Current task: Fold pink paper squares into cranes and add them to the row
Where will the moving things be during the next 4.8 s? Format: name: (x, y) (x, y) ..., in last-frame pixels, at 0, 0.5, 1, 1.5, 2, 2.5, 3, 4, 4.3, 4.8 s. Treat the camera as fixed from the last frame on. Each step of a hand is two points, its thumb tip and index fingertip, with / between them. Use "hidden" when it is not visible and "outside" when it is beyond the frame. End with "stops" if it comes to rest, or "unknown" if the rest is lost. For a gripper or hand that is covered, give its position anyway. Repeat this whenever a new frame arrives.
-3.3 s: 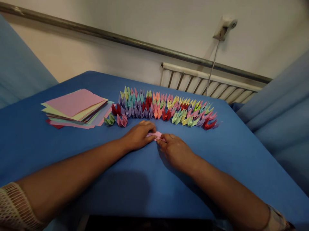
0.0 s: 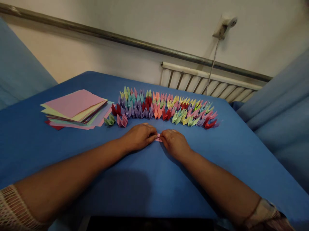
left hand: (157, 137)/(156, 139) (156, 136)/(156, 137) (156, 134)/(155, 135) (157, 135)/(159, 136) (157, 136)/(157, 137) (157, 136)/(160, 134) (155, 133)/(156, 134) stops
right hand: (160, 137)/(162, 139) (161, 136)/(162, 138) (161, 136)/(161, 136) (162, 135)/(162, 133) (161, 136)/(162, 138) (161, 137)/(160, 135) (163, 134)/(162, 133) (162, 139)/(166, 137) (162, 139)/(164, 140) (162, 135)/(166, 126)

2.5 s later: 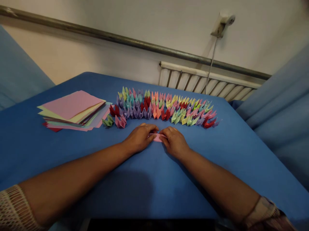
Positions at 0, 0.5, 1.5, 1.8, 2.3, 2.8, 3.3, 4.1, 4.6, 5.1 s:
pink origami paper: (158, 137) (158, 137) (158, 138) (157, 138) (160, 134) (157, 131) (158, 131) (159, 137) (158, 136) (157, 139)
right hand: (160, 137)/(159, 135) (162, 135)/(161, 133) (161, 139)/(165, 138) (161, 139)/(163, 140) (161, 135)/(165, 126) (157, 131)/(160, 134) (160, 132)/(162, 135) (162, 131)/(164, 138) (159, 133)/(162, 141) (156, 136)/(162, 144)

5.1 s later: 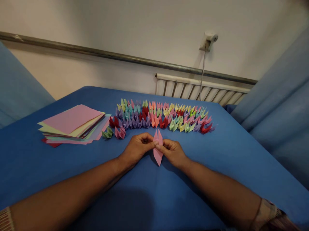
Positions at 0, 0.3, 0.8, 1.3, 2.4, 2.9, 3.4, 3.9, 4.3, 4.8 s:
pink origami paper: (158, 148) (158, 149) (158, 152) (158, 152) (160, 152) (159, 153) stops
left hand: (160, 143)/(154, 144) (158, 140)/(155, 141) (157, 140)/(152, 141) (157, 139)/(154, 140) (155, 138)/(155, 139) (155, 140)/(154, 142) (154, 137)/(154, 143) (155, 140)/(152, 143) (156, 139)/(156, 138) (151, 132)/(156, 138)
right hand: (156, 145)/(163, 153) (156, 147)/(159, 154) (155, 151)/(160, 157) (156, 151)/(159, 156) (158, 151)/(159, 156) (158, 153)/(160, 157) (158, 153)/(159, 157) (158, 153)/(159, 158) (157, 154)/(159, 159) (156, 153)/(162, 159)

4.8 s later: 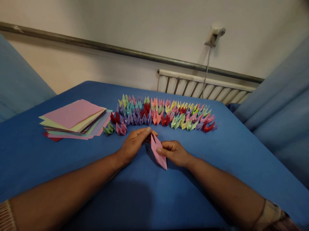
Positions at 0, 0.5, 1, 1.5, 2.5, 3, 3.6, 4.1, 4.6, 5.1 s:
pink origami paper: (158, 151) (158, 151) (159, 147) (160, 143) (162, 140) (162, 139) (163, 138) (162, 138) (164, 137) (160, 142)
left hand: (152, 129)/(157, 135) (158, 137)/(155, 142) (158, 135)/(158, 137) (161, 140)/(156, 142) (163, 145)/(157, 145) (162, 144)/(159, 143) (165, 148)/(160, 147) (166, 156)/(164, 147) (167, 152)/(163, 151) (161, 140)/(158, 137)
right hand: (157, 151)/(163, 156) (156, 149)/(162, 156) (158, 145)/(161, 152) (160, 139)/(164, 145) (162, 136)/(166, 142) (163, 135)/(166, 140) (164, 134)/(168, 139) (163, 135)/(166, 140) (165, 134)/(169, 138) (162, 138)/(164, 142)

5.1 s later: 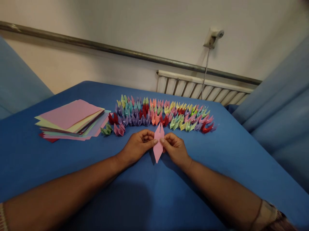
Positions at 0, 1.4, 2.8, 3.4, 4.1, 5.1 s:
left hand: (160, 141)/(156, 138) (157, 142)/(156, 139) (159, 141)/(156, 137) (159, 139)/(154, 145) (158, 140)/(156, 142) (158, 142)/(155, 135)
right hand: (160, 139)/(163, 143) (163, 141)/(159, 138) (160, 142)/(164, 136) (161, 139)/(163, 146) (158, 142)/(161, 146) (160, 141)/(164, 146)

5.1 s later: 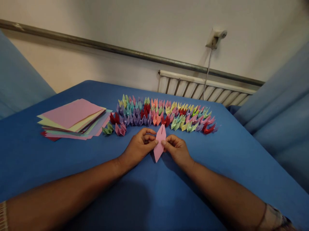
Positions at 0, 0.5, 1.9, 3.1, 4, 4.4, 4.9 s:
pink origami paper: (160, 143) (162, 142) (158, 139) (159, 136) (157, 136) (162, 136) (163, 137)
left hand: (160, 142)/(156, 135) (160, 145)/(162, 141) (161, 142)/(156, 141) (163, 143)/(157, 142) (160, 141)/(154, 142) (163, 145)/(159, 143) (162, 143)/(160, 142)
right hand: (161, 141)/(165, 146) (164, 139)/(166, 130) (159, 144)/(164, 139) (161, 141)/(164, 145) (160, 143)/(159, 144) (164, 141)/(164, 143) (164, 141)/(164, 143)

